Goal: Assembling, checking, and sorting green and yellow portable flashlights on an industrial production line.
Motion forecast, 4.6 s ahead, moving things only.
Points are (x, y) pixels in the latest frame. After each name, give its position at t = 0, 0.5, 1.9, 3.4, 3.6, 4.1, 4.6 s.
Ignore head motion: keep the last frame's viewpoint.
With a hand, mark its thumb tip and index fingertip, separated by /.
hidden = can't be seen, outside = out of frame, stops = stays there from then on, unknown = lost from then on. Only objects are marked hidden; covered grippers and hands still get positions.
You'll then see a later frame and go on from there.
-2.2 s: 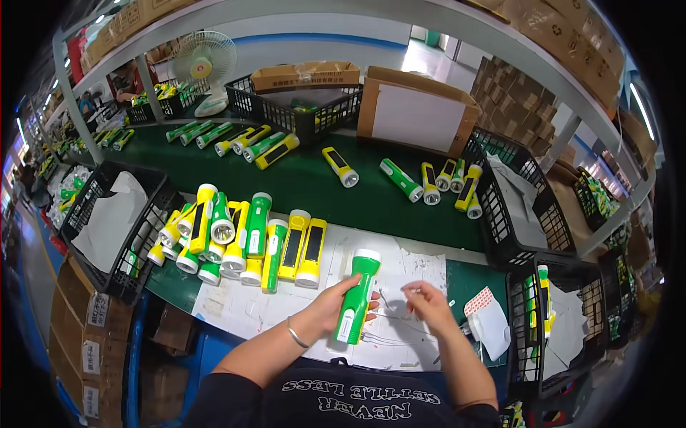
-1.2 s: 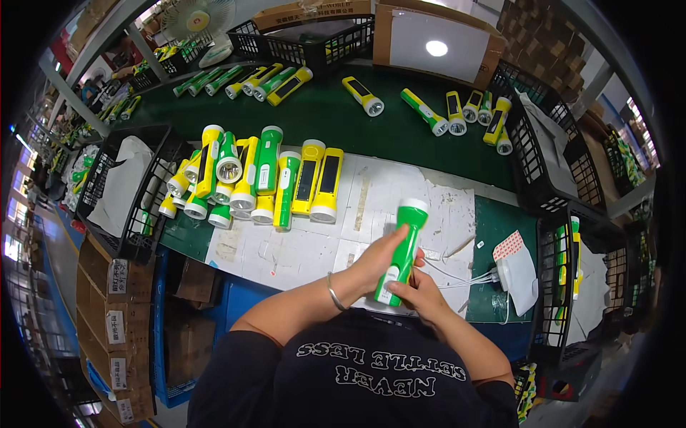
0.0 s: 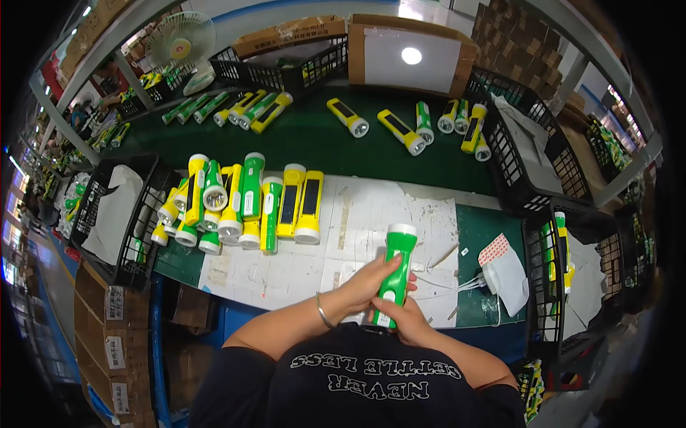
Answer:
green and yellow flashlight: (394, 276) (381, 258) (369, 259) (362, 227) (393, 228) (575, 234) (579, 248)
white multi-head charging cable: (439, 291) (431, 279) (396, 281) (425, 274) (446, 270) stops
left hand: (399, 257)/(406, 257) (386, 244)/(389, 239) (328, 280)/(334, 255) (367, 253)/(351, 213) (405, 256)/(389, 217) (384, 256)/(389, 232) (368, 247)/(374, 232)
right hand: (374, 303)/(371, 298) (398, 285)/(402, 279) (416, 274)/(412, 232) (410, 266)/(412, 261) (389, 275)/(395, 252) (568, 250)/(575, 261) (569, 272)/(584, 272)

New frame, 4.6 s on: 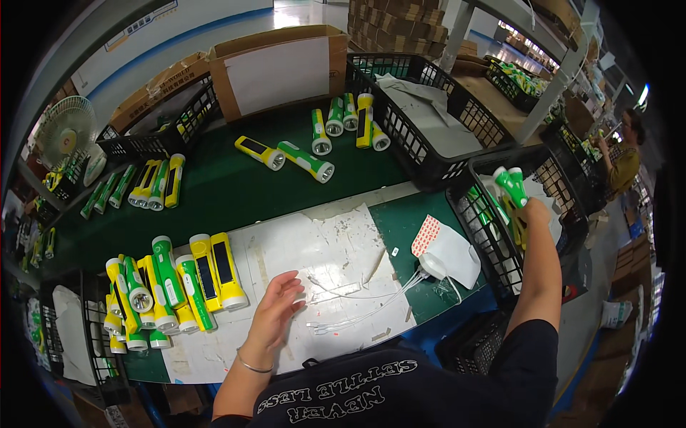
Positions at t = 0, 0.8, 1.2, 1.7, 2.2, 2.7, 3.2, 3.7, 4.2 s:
green and yellow flashlight: (305, 162) (314, 160) (323, 304) (307, 300) (312, 301) (302, 303) (305, 316) (300, 317) (287, 290)
white multi-head charging cable: (364, 296) (364, 296) (364, 296) (394, 300) (369, 310) (371, 311) (352, 319) (344, 321) (358, 305)
left hand: (292, 294)/(293, 275) (285, 296)/(276, 276) (309, 287)/(342, 287) (295, 279)/(314, 283) (297, 282)/(313, 279) (298, 287)/(305, 279) (311, 329)/(300, 301) (302, 338)/(291, 312) (300, 317)/(281, 295)
right hand: (512, 217)/(527, 209) (329, 171)/(331, 148) (350, 262)/(334, 235) (348, 300)/(348, 300) (331, 325)/(336, 320) (314, 325)/(340, 319) (341, 312)/(325, 274) (336, 312)/(315, 273) (320, 282)/(322, 279)

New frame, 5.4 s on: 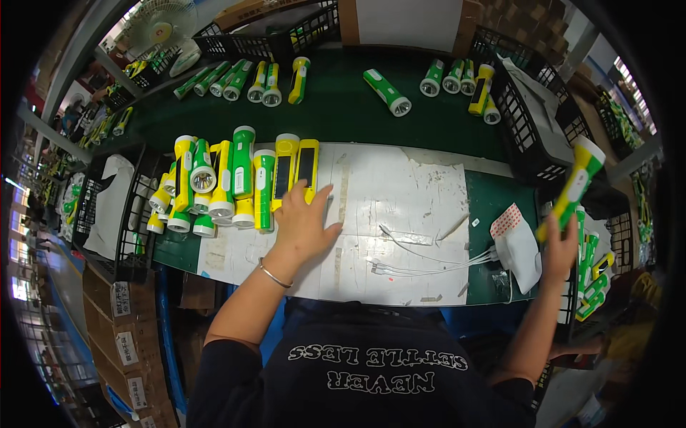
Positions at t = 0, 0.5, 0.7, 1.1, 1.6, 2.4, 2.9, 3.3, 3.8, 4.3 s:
green and yellow flashlight: (571, 190) (585, 230) hidden hidden hidden hidden hidden hidden hidden hidden
green and yellow flashlight: (305, 174) (333, 193) (354, 219) (378, 241) (380, 244) (367, 219) (374, 245) (374, 239) (363, 230) (384, 223)
white multi-head charging cable: (431, 261) (431, 261) (431, 261) (442, 266) (448, 271) (421, 265) (421, 265) (421, 265) (427, 264) (434, 255)
left hand: (341, 227)/(332, 188) (342, 206)/(333, 174) (326, 175)/(361, 182) (380, 210)/(394, 216) (386, 216)/(396, 218) (351, 183)/(382, 196) (392, 237)/(391, 218) (337, 265)/(342, 236) (370, 257)/(364, 218) (385, 252)/(377, 208)
right hand: (545, 222)/(553, 220) (582, 239)/(590, 241) (565, 222)/(571, 214) (431, 252)/(435, 235) (419, 265)/(423, 255) (379, 324)/(396, 317) (414, 228)/(431, 225) (424, 256)/(423, 209) (386, 231)/(394, 222) (404, 234)/(404, 232)

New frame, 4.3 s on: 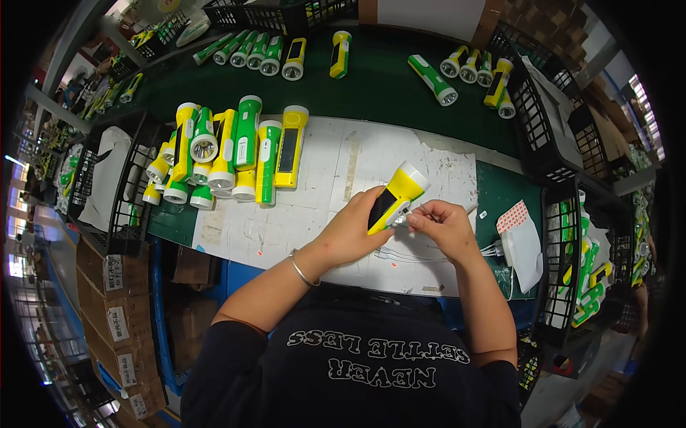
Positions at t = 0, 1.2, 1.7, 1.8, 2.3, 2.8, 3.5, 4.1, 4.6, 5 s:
green and yellow flashlight: (390, 205) (519, 176) (583, 212) (581, 207) hidden hidden hidden hidden hidden hidden
green and yellow flashlight: (432, 80) (432, 80) (432, 80) (432, 80) (475, 71) (415, 246) (392, 241) (358, 233) (368, 253) (379, 248)
white multi-head charging cable: (442, 244) (444, 250) (444, 250) (444, 250) (444, 250) (444, 250) (453, 257) (426, 260) stops
left hand: (389, 236)/(384, 190) (388, 253)/(372, 160) unknown
right hand: (410, 219)/(410, 217) (489, 222)/(496, 214) (583, 198)/(595, 200) (544, 148)/(555, 140) (443, 116)/(449, 100) (429, 217)/(419, 183) (424, 237)/(424, 235) (377, 311)/(394, 306) (419, 218)/(438, 229) (422, 252)/(426, 204)

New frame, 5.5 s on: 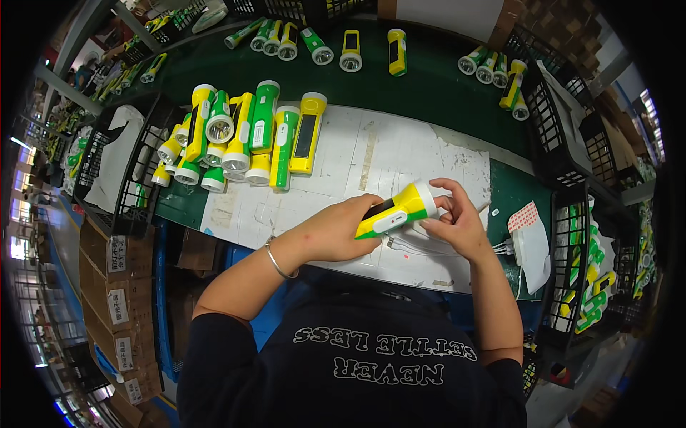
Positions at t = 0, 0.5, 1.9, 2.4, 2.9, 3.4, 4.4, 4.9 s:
green and yellow flashlight: (388, 215) (395, 200) (409, 260) (406, 248) (397, 222) (413, 213) (415, 250) (421, 251)
white multi-head charging cable: (439, 246) (451, 240) (467, 251) stops
left hand: (378, 245)/(380, 208) (389, 231)/(381, 188) (409, 242)/(426, 269) (411, 234)/(422, 253) (398, 196)/(410, 206) (415, 188)/(421, 194) (443, 203)/(442, 199) (429, 220)/(434, 218)
right hand: (421, 228)/(427, 193) (422, 216)/(422, 215) (440, 207)/(431, 215) (427, 186)/(428, 206) (435, 227)/(429, 244) (403, 250)/(402, 261) (385, 280)/(386, 282) (394, 273)/(389, 272)

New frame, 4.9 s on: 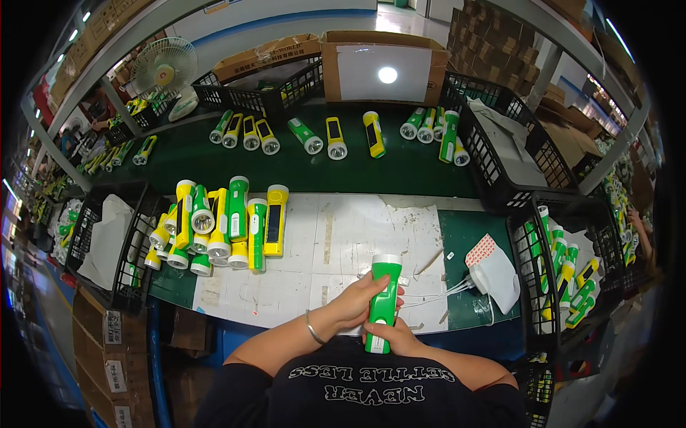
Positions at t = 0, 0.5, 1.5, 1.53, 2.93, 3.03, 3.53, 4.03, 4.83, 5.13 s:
green and yellow flashlight: (383, 304) (419, 296) hidden hidden hidden hidden hidden hidden hidden hidden
green and yellow flashlight: (448, 137) (448, 137) (456, 138) (453, 137) (367, 272) (372, 275) (370, 287) (360, 265) (352, 275) (348, 279)
white multi-head charging cable: (426, 296) (426, 296) (426, 296) (426, 296) (426, 296) (426, 296) (426, 296) (417, 288) (420, 294) (398, 296)
left hand: (385, 277)/(393, 275) (361, 261)/(382, 255) (348, 261)/(358, 250) (346, 261)/(355, 250) (366, 247)/(384, 253) (371, 250)/(387, 256) (374, 263)/(383, 267) (363, 243)/(369, 242) (356, 257)/(361, 250) (364, 276)/(361, 257)
right hand: (365, 327)/(361, 328) (389, 323)/(397, 305) (440, 175)/(447, 157) (438, 175)/(445, 158) (383, 311)/(382, 305) (370, 318)/(365, 316) (360, 327)/(356, 327) (387, 293)/(391, 289) (372, 278)/(395, 286) (391, 264)/(397, 249)

